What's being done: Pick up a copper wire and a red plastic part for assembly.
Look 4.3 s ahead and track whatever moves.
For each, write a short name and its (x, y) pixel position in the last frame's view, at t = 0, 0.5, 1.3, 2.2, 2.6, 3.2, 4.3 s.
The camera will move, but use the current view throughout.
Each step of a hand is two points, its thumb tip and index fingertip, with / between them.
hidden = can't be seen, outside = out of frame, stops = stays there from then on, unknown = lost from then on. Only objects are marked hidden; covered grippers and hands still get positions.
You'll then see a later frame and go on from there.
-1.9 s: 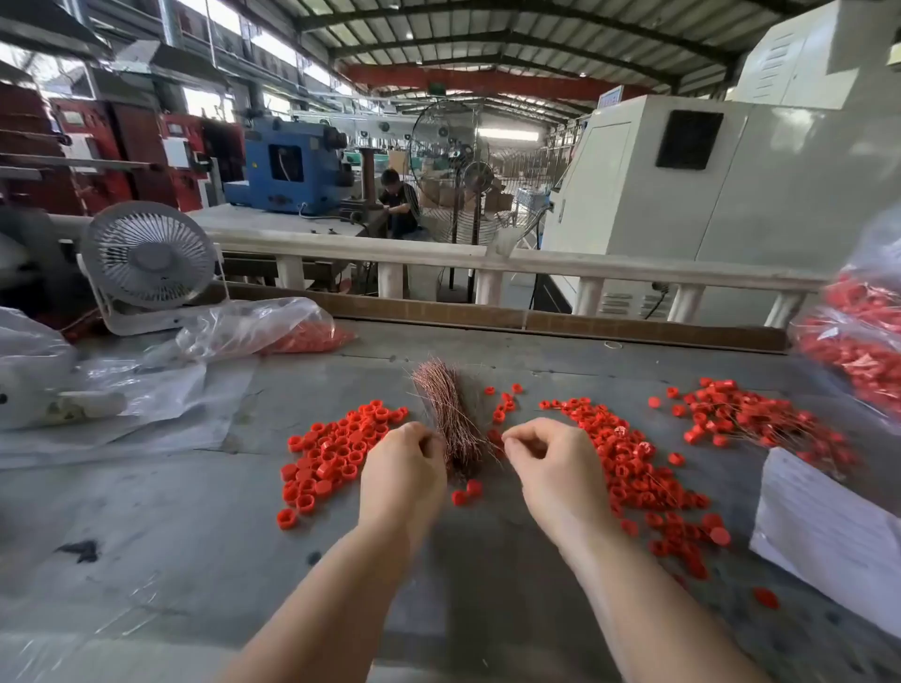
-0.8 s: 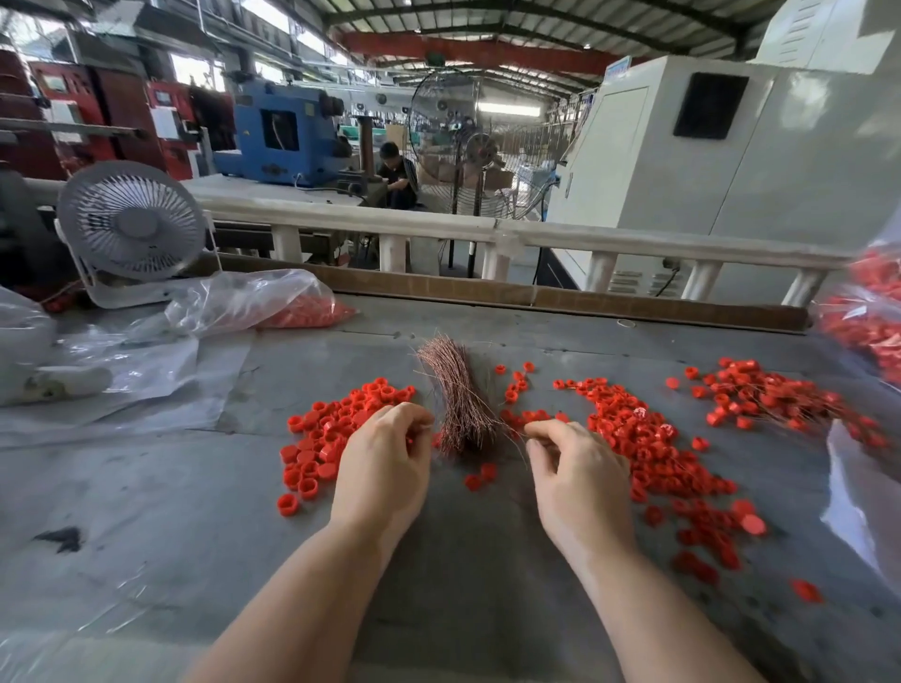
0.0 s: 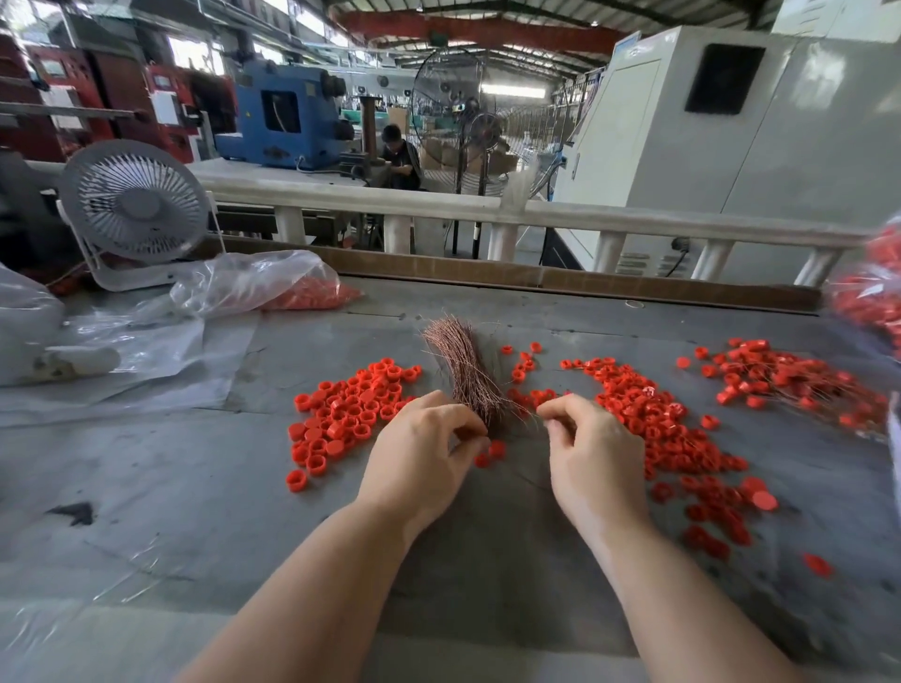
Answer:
right hand: (553, 419)/(534, 413) (536, 420)/(530, 427) (531, 412)/(524, 401) (523, 426)/(502, 392) (502, 437)/(475, 402) (536, 418)/(522, 410) (667, 415)/(650, 402)

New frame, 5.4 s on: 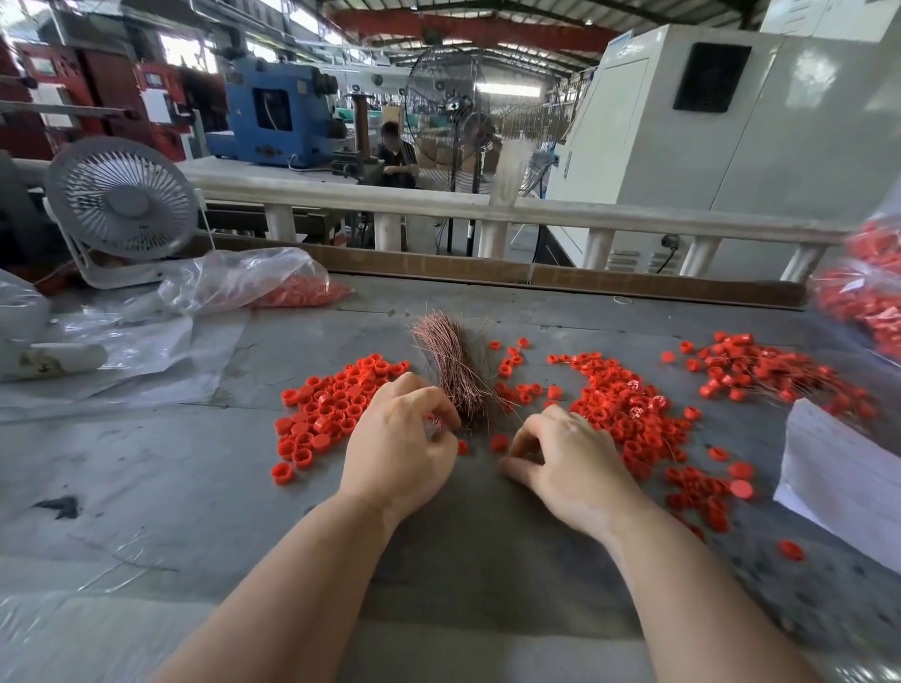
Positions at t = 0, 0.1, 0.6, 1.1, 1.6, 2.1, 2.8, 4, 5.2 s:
red plastic cap: (498, 442) (498, 442) (498, 442) (498, 444) (482, 421) (460, 409) (461, 413) (457, 409) (452, 404)
thin copper wire: hidden hidden hidden hidden hidden (491, 458) (485, 453) (498, 397) (483, 407)
left hand: (435, 426)/(453, 425) (436, 426)/(452, 423) (468, 437)/(464, 427) (452, 437)/(462, 427) (482, 427)/(484, 410) (459, 412)/(455, 407) (461, 415)/(457, 411) (478, 413)/(485, 403) (474, 405)/(481, 404)
right hand: (491, 451)/(508, 449) (495, 445)/(505, 446) (490, 445)/(504, 445) (494, 439)/(489, 428) (483, 412)/(471, 425) (480, 442)/(487, 443) (480, 435)/(487, 434) (516, 395)/(511, 397) (495, 415)/(481, 411)

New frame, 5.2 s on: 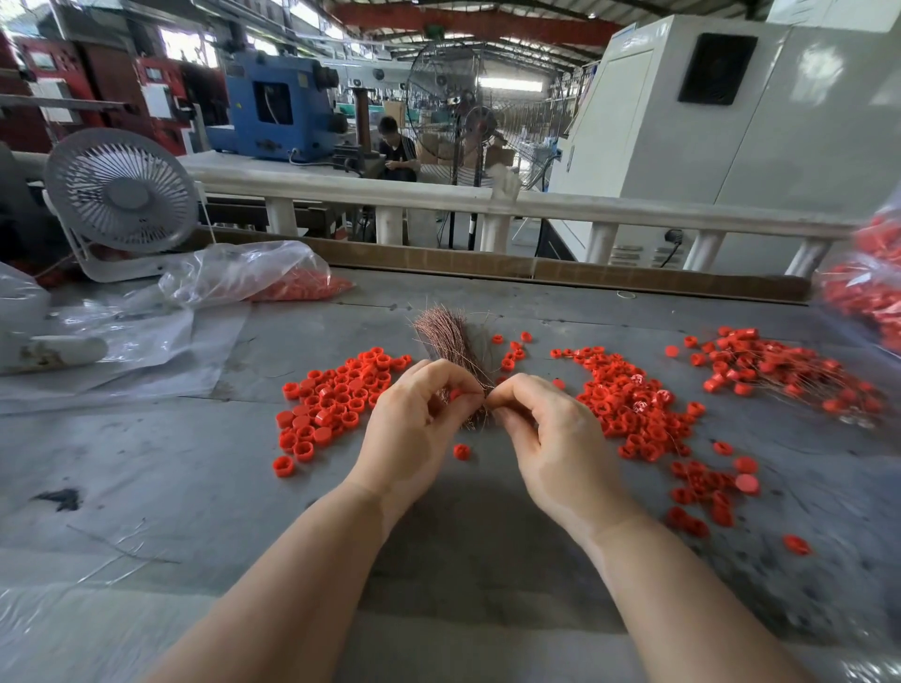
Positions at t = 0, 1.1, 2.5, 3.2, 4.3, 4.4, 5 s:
right hand: (498, 408)/(484, 404) (495, 405)/(493, 408) (503, 401)/(499, 402) (506, 400)/(501, 403) (505, 404)/(503, 408) (504, 406)/(502, 409) (511, 400)/(508, 403)

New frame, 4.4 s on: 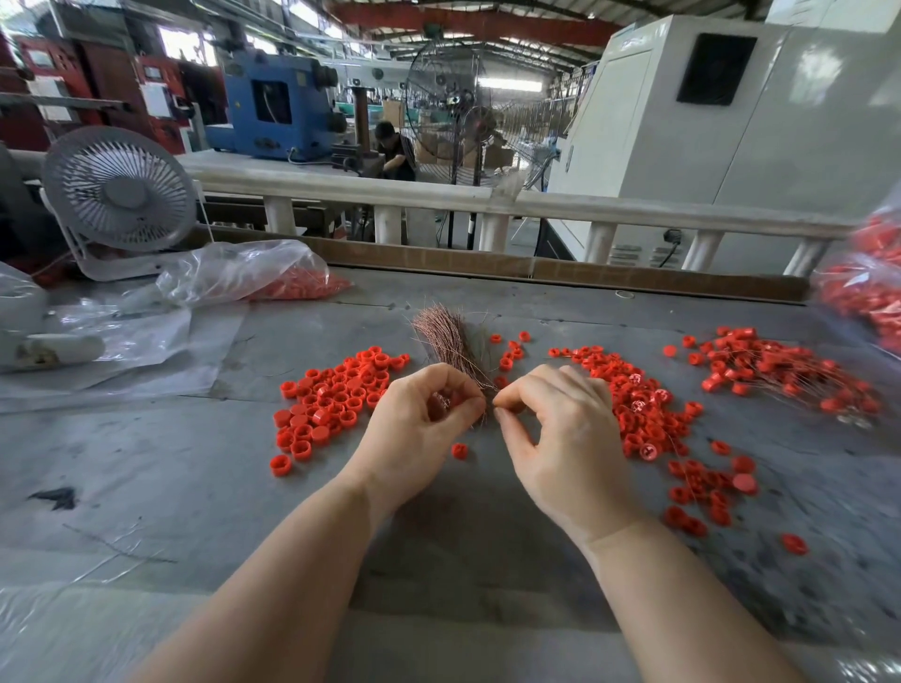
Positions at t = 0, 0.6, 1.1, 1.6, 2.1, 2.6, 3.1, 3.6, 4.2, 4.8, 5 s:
right hand: (502, 407)/(499, 410) (508, 400)/(505, 404) (502, 406)/(499, 406) (497, 408)/(496, 409) (491, 400)/(484, 400) (505, 400)/(500, 401) (496, 404)/(492, 405) (501, 410)/(498, 415) (495, 406)/(494, 416) (500, 403)/(491, 406) (498, 403)/(492, 407)

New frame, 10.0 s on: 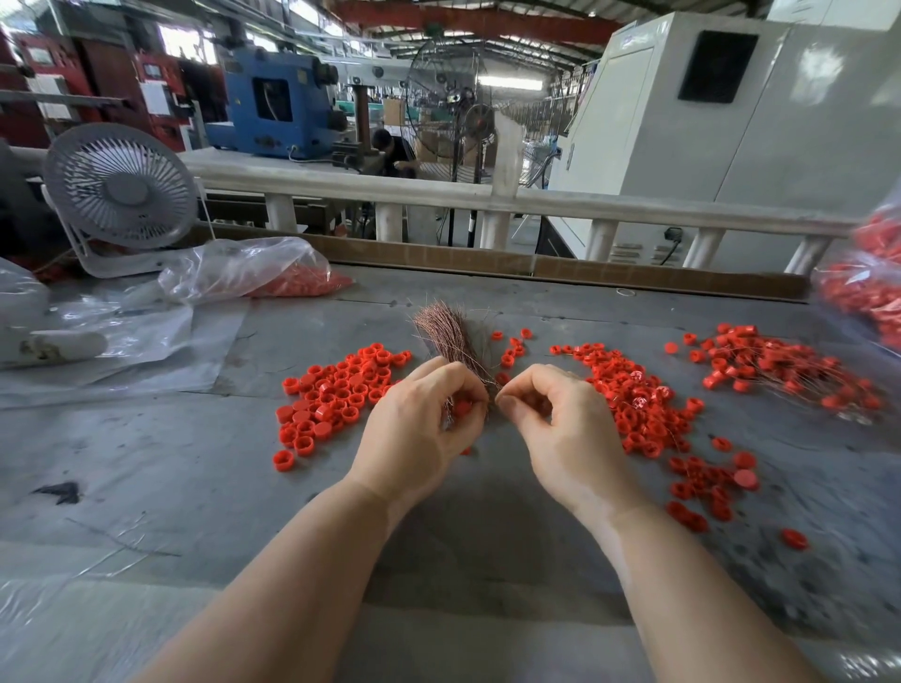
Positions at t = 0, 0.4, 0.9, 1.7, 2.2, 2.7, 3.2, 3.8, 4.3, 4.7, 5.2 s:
red plastic cap: (462, 406) (460, 403) (452, 400) (454, 404) (462, 400) (471, 395) (480, 390) (478, 388) (479, 392) (471, 392) (474, 387)
left hand: (476, 409)/(482, 401) (474, 403)/(480, 398) (478, 397)/(489, 395) (472, 407)/(487, 405) (477, 402)/(484, 408) (473, 401)/(488, 386) (476, 401)/(489, 377) (475, 397)/(488, 378) (475, 403)/(486, 381) (467, 397)/(487, 376) (471, 397)/(484, 373)
right hand: (496, 394)/(496, 402) (494, 395)/(493, 401) (505, 392)/(501, 401) (498, 399)/(495, 406) (499, 396)/(497, 406) (507, 385)/(506, 399) (519, 383)/(506, 384) (514, 383)/(501, 384) stops

